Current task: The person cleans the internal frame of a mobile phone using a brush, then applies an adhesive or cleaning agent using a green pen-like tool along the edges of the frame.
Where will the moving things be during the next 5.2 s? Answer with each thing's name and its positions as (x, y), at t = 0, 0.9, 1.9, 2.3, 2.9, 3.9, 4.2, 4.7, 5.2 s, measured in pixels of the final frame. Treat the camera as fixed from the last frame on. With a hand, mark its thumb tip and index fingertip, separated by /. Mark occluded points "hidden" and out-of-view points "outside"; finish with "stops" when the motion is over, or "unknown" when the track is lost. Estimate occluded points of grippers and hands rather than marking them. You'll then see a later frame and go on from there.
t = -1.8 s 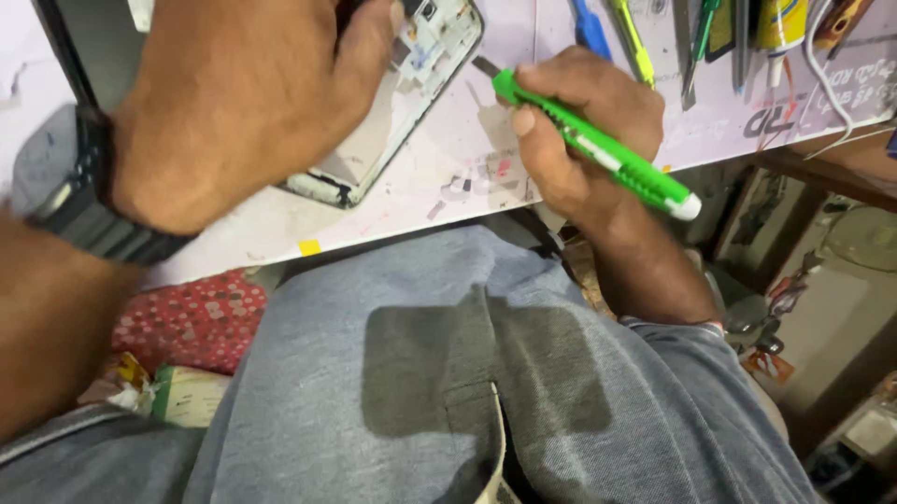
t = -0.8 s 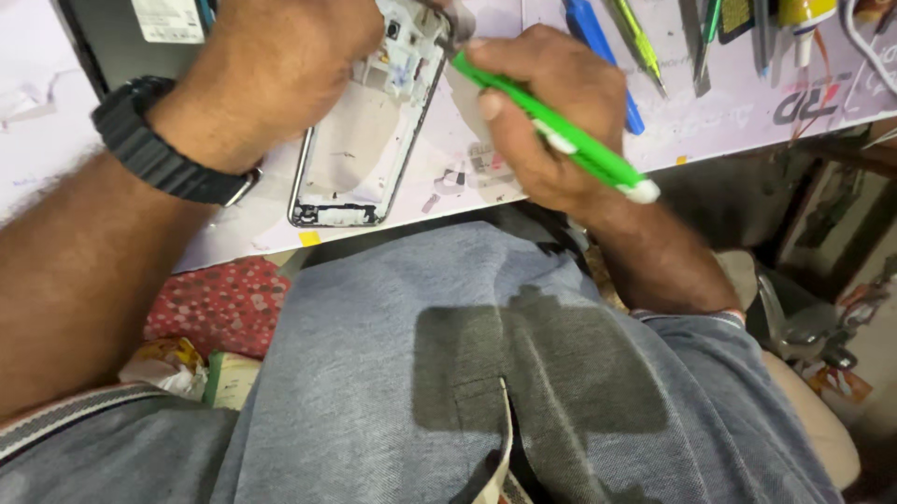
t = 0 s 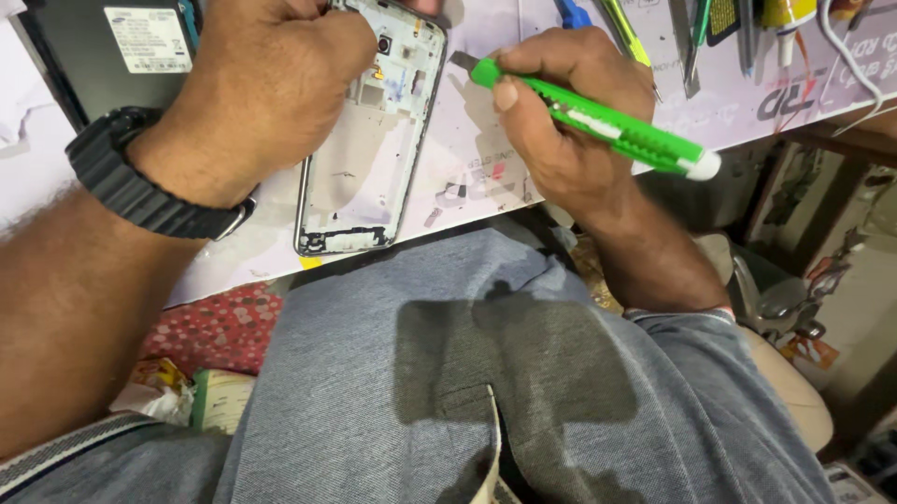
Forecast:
silver phone mid-frame: (367, 129) (399, 131) (374, 94) (379, 109) (384, 111) (388, 113) stops
green utility knife: (591, 119) (576, 102) (645, 67) (619, 77) stops
left hand: (363, 40)/(428, 8) (413, 48)/outside outside (380, 0)/outside (382, 11)/outside unknown
right hand: (503, 80)/(516, 59) (517, 81)/(520, 64) (554, 24)/(572, 8) (537, 41)/(553, 29) (538, 44)/(548, 34) (530, 56)/(544, 48) stops

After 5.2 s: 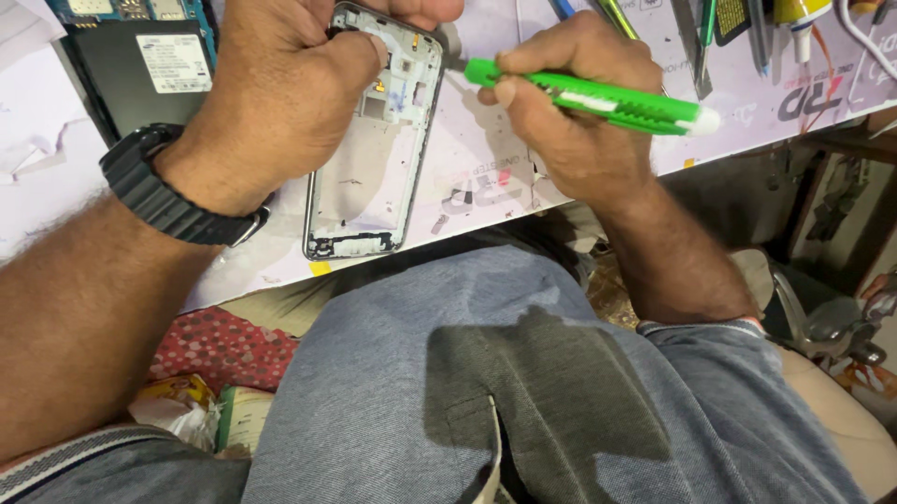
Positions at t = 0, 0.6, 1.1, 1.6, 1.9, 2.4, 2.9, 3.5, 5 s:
silver phone mid-frame: (374, 132) (375, 135) (372, 135) (369, 137) (369, 136) (384, 127) (393, 127) stops
green utility knife: (589, 95) (591, 93) (590, 93) (583, 113) (584, 99) (592, 101) (589, 105) (580, 122) (530, 158)
left hand: (364, 48)/(435, 3) (364, 50)/(434, 3) (358, 52)/(432, 6) (357, 50)/(426, 16) (353, 47)/(422, 18) (370, 39)/(435, 1) (369, 40)/outside (373, 38)/(428, 2) (378, 30)/(408, 18)
right hand: (506, 71)/(515, 62) (505, 74)/(516, 64) (506, 74)/(514, 66) (499, 84)/(511, 75) (502, 75)/(513, 68) (516, 68)/(531, 62) (511, 67)/(529, 62) (504, 89)/(517, 80) (475, 112)/(492, 95)

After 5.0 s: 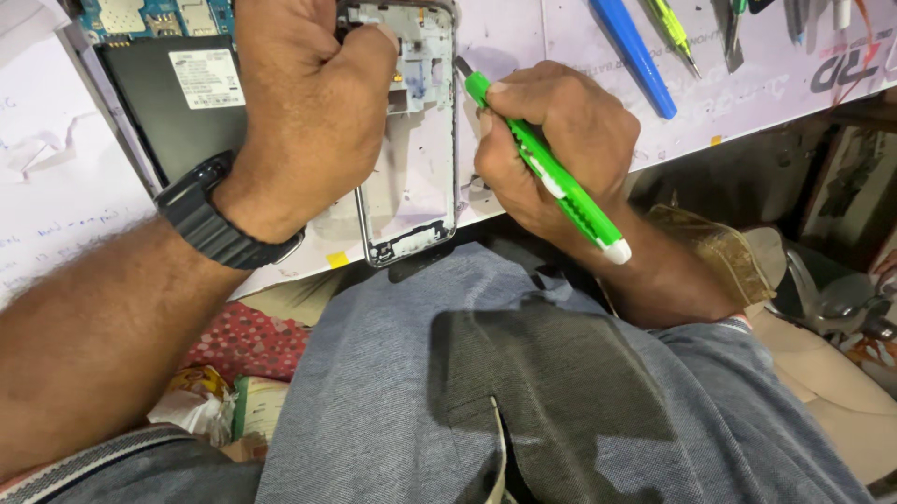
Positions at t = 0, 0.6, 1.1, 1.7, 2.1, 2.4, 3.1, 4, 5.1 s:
green utility knife: (547, 165) (561, 147) (566, 144) (576, 139) (568, 133) (574, 143) (579, 139) (571, 121) (573, 148)
left hand: (385, 30)/(417, 17) (374, 37)/(406, 29) (380, 35)/(409, 25) (378, 34)/(407, 28) (380, 38)/(414, 29) (375, 34)/(409, 31) (376, 35)/outside (368, 38)/outside (366, 32)/(370, 66)
right hand: (488, 115)/(507, 99) (498, 96)/(518, 80) (498, 96)/(518, 82) (503, 86)/(525, 73) (497, 85)/(521, 72) (502, 92)/(522, 81) (505, 94)/(523, 86) (496, 79)/(518, 72) (498, 103)/(516, 97)

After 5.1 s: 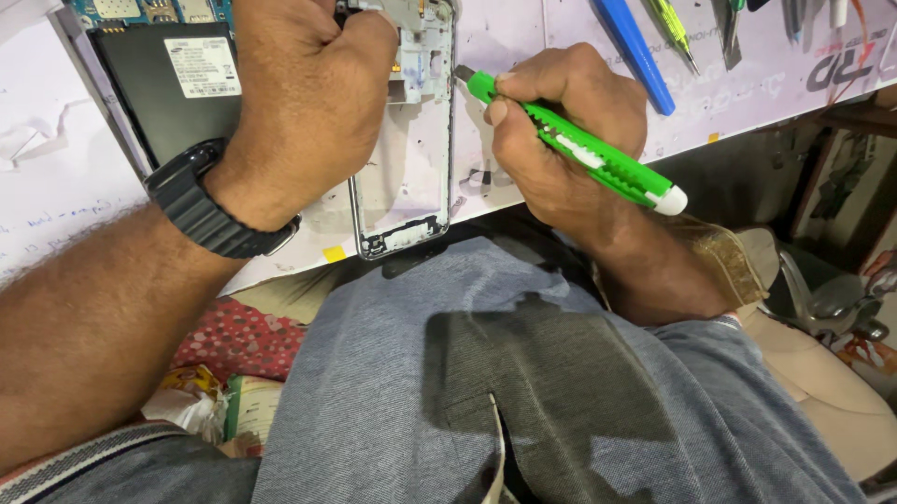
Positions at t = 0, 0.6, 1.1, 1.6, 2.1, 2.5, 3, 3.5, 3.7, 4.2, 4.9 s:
green utility knife: (573, 143) (578, 143) (578, 135) (583, 126) (581, 134) (568, 129) (561, 129) (568, 140) (567, 129) (547, 149) (567, 146)
left hand: (368, 26)/(372, 60) (370, 23)/(373, 66) (371, 19)/(366, 70) (372, 21)/(362, 70) (369, 23)/(364, 69) (372, 32)/(383, 44) (367, 37)/(393, 42) (366, 36)/(382, 55) (368, 35)/(382, 52) (365, 39)/(378, 45) (360, 34)/(363, 74)
right hand: (499, 98)/(517, 92) (501, 101)/(516, 90) (501, 93)/(519, 81) (504, 91)/(521, 79) (501, 92)/(517, 80) (498, 85)/(517, 72) (489, 82)/(513, 71) (495, 89)/(515, 81) (497, 82)/(516, 73) (484, 98)/(503, 83) (491, 102)/(510, 90)

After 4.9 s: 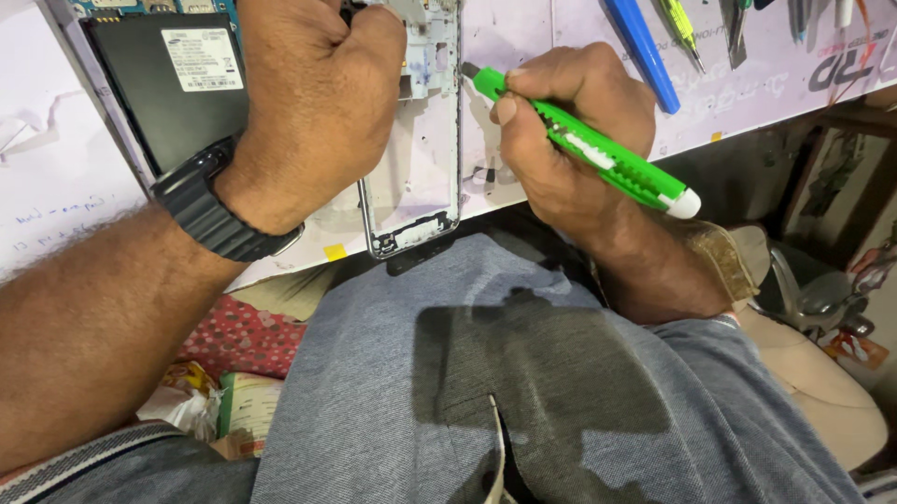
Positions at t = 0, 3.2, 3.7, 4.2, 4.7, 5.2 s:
green utility knife: (582, 141) (602, 130) (601, 122) (608, 120) (584, 155) (571, 147)
left hand: (372, 21)/(374, 63) (342, 42)/(366, 35) unknown
right hand: (504, 95)/(525, 83) (514, 111)/(526, 103) (510, 107)/(520, 102) (521, 103)/(533, 94) (513, 114)/(538, 91) (500, 106)/(527, 91)

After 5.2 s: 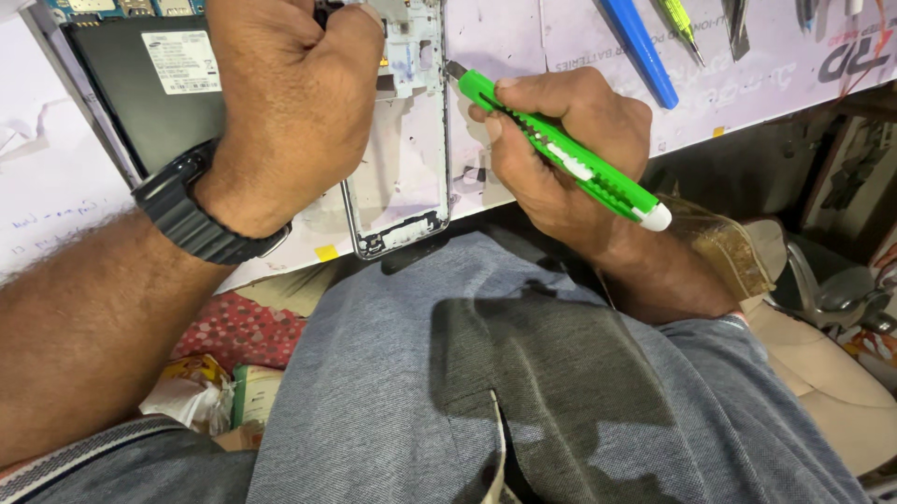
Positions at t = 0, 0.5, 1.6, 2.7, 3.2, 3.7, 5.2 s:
silver phone mid-frame: (391, 119) (389, 118) (385, 120) (391, 114) (394, 111) (390, 115) (393, 94)
green utility knife: (561, 150) (574, 147) (654, 150) hidden (544, 171) stops
left hand: (351, 20)/(339, 64) (353, 19)/(348, 68) outside/(352, 70) unknown
right hand: (487, 111)/(514, 94) (498, 111)/(515, 102) (580, 98)/(579, 85) (479, 83)/(457, 63) (480, 74)/(471, 49) (529, 100)/(572, 96) (486, 101)/(484, 62)

